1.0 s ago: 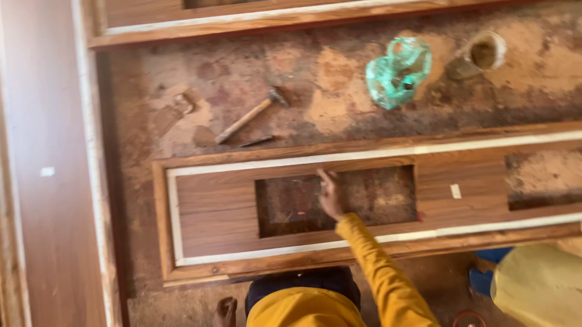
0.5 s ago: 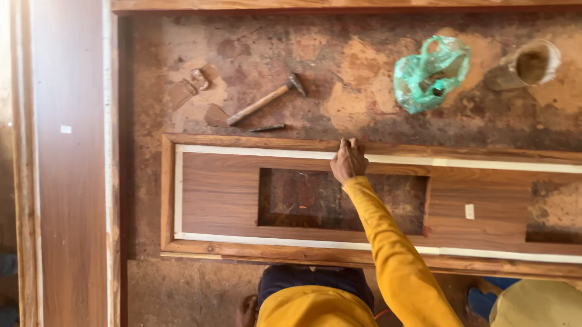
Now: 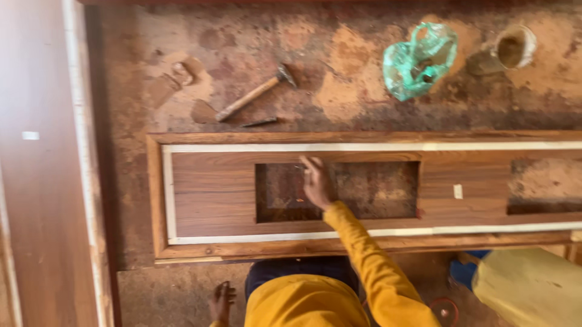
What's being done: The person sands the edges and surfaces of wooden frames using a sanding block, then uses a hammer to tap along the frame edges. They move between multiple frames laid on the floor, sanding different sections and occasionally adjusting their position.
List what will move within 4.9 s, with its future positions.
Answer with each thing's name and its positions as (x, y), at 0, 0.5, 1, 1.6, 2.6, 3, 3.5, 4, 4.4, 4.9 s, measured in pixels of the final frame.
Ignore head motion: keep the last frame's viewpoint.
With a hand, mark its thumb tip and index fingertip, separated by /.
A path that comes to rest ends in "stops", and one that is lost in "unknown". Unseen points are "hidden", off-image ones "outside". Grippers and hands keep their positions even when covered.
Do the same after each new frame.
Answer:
wooden-handled hammer: (258, 92) (258, 92) (258, 92) (258, 92) (256, 59) (241, 55) (281, 87) (359, 155) (438, 214) (449, 208)
metal nail punch: (260, 122) (260, 122) (260, 122) (260, 122) (260, 122) (259, 114) (257, 105) (262, 100) (358, 121) (376, 126)
small worn sanding block: (307, 169) (380, 156) (397, 146) (340, 188) (349, 185) stops
left hand: (229, 271)/(233, 270) (264, 277)/(265, 277) (289, 278)/(288, 278) (269, 274)/(270, 275) (254, 158)/(249, 150) (251, 119)/(247, 109) (252, 113)/(245, 102) (267, 111)/(269, 108) (376, 126)/(375, 121) (391, 129)/(388, 127)
right hand: (310, 171)/(304, 156) (390, 156)/(386, 134) (403, 154)/(407, 132) (348, 187)/(348, 176) (273, 66)/(277, 71) (246, 65)/(240, 39) (291, 80)/(284, 82) (354, 181)/(349, 190) (429, 238)/(423, 248) (442, 232)/(434, 239)

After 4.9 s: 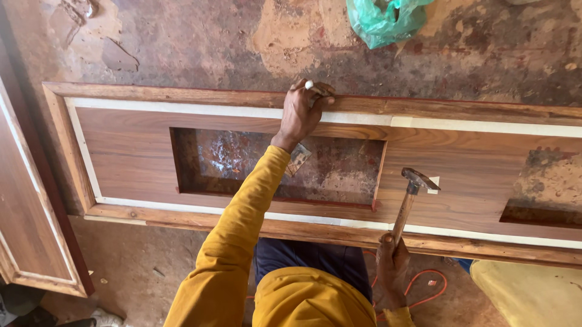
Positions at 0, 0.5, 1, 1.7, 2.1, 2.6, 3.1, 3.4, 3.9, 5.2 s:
wooden-handled hammer: (405, 211) (406, 206) (403, 206) (395, 191) (390, 159) (431, 161) (384, 180) (362, 162) (255, 19) (262, 8)
metal nail punch: (313, 89) (316, 86) (316, 83) (330, 94) (346, 106) (332, 88) (260, 139) (254, 123) (205, 54) (165, 20)
left hand: (332, 97)/(330, 92) (334, 97)/(331, 93) (334, 95)/(330, 90) (333, 95)/(337, 93) (336, 99)/(343, 96) (333, 93)/(338, 91) (282, 140)/(282, 139) (274, 129)/(277, 125) (221, 50)/(225, 57) (203, 207)/(204, 200)
right hand: (389, 237)/(379, 242) (392, 234)/(382, 240) (389, 234)/(380, 241) (387, 225)/(380, 224) (393, 208)/(388, 200) (398, 209)/(387, 211) (374, 219)/(366, 219) (351, 195)/(347, 192) (263, 43)/(261, 22) (299, 167)/(309, 160)

